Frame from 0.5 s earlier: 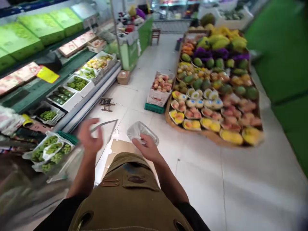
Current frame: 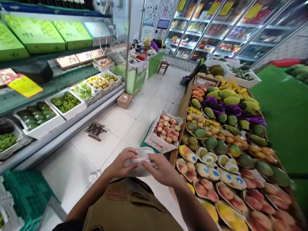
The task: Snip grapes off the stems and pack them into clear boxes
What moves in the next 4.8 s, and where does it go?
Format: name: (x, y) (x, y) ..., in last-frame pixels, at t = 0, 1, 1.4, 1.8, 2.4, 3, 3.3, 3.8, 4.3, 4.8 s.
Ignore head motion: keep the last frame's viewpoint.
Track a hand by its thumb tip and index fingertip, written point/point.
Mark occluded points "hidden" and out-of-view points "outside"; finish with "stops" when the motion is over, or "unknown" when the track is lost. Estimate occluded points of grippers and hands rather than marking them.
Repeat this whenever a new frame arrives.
bagged stack of clear boxes: (141, 161) (172, 73) (185, 58) (196, 51) (202, 46) (207, 41) (204, 38) (192, 37) (180, 35) (167, 35)
left hand: (137, 163)/(138, 160) (169, 74)/(165, 76) (183, 60)/(181, 60) (196, 52)/(193, 53) (200, 47)/(198, 46) (205, 44)/(205, 42) (202, 40)/(200, 40) (192, 39)/(192, 39) (179, 36)/(180, 36) (167, 33)/(167, 34)
right hand: (139, 159)/(145, 168) (176, 71)/(175, 73) (187, 56)/(190, 56) (198, 49)/(200, 50) (205, 44)/(206, 45) (210, 38)/(210, 39) (206, 36)/(206, 37) (193, 35)/(194, 35) (181, 36)/(180, 35) (168, 36)/(168, 35)

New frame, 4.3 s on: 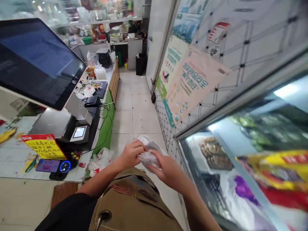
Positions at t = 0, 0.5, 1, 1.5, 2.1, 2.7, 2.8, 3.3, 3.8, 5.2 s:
bagged stack of clear boxes: (149, 153) (145, 95) (146, 64) (141, 48) (138, 37) (130, 37) (128, 37) (116, 34) (97, 37) (80, 37)
left hand: (141, 153)/(142, 156) (146, 87)/(144, 91) (145, 60)/(144, 63) (140, 52)/(140, 51) (136, 40)/(136, 40) (131, 39)/(129, 38) (129, 39)/(128, 39) (115, 35)/(115, 35) (97, 36)/(97, 36) (78, 38)/(79, 37)
right hand: (147, 164)/(146, 157) (150, 102)/(152, 97) (147, 66)/(149, 67) (143, 47)/(145, 48) (139, 36)/(140, 37) (131, 34)/(132, 35) (129, 34)/(130, 36) (115, 33)/(116, 34) (97, 37)/(97, 38) (84, 38)/(84, 38)

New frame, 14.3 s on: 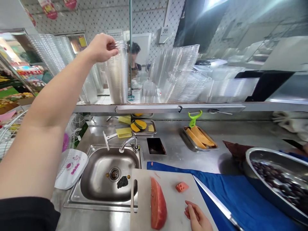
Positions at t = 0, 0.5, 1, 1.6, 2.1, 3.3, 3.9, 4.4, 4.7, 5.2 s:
small clear plastic box: hidden (207, 86) outside outside outside outside outside stops
left hand: (118, 52)/(111, 50) (197, 127)/(196, 130) unknown
right hand: (186, 202)/(184, 202) (198, 224)/(199, 217) unknown

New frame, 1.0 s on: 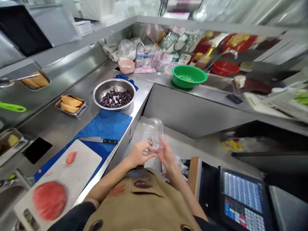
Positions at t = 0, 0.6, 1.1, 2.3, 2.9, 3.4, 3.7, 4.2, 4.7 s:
small clear plastic box: (152, 133) (153, 103) (140, 87) (143, 81) stops
plastic bag of clear lids: (127, 49) (127, 49) (127, 49) (135, 41) (157, 72) (158, 78) (158, 80) stops
left hand: (158, 156)/(151, 154) (161, 107)/(161, 106) (149, 85)/(150, 85) (145, 68)/(143, 68) (161, 60)/(161, 58) (163, 64)/(161, 70) (163, 68)/(161, 70) (163, 72)/(162, 68) (156, 65)/(159, 68)
right hand: (160, 138)/(153, 136) (161, 96)/(154, 103) (148, 69)/(148, 72) (142, 23)/(143, 26) (161, 53)/(163, 54) (166, 63)/(168, 66) (168, 66)/(170, 67) (167, 64)/(169, 64) (169, 65)/(169, 65)

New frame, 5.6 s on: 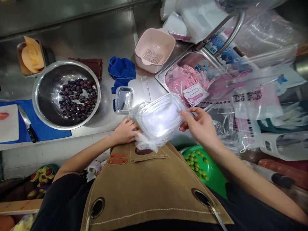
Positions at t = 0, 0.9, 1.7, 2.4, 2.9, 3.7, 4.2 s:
plastic bag of clear lids: (156, 121) (156, 112) (154, 118) (152, 122) (152, 122) (150, 120) (160, 114)
stack of clear plastic lids: hidden hidden (140, 96) (111, 32) (106, 26) stops
left hand: (135, 135)/(137, 133) (130, 116)/(133, 108) (122, 120)/(114, 75) (98, 53)/(94, 20) (96, 25)/(93, 17) (140, 117)/(140, 105) unknown
right hand: (176, 110)/(184, 112) (170, 109)/(162, 104) (189, 69)/(158, 87) (111, 49)/(131, 26) (108, 49)/(119, 28) (161, 112)/(169, 105) (172, 105)/(172, 102)

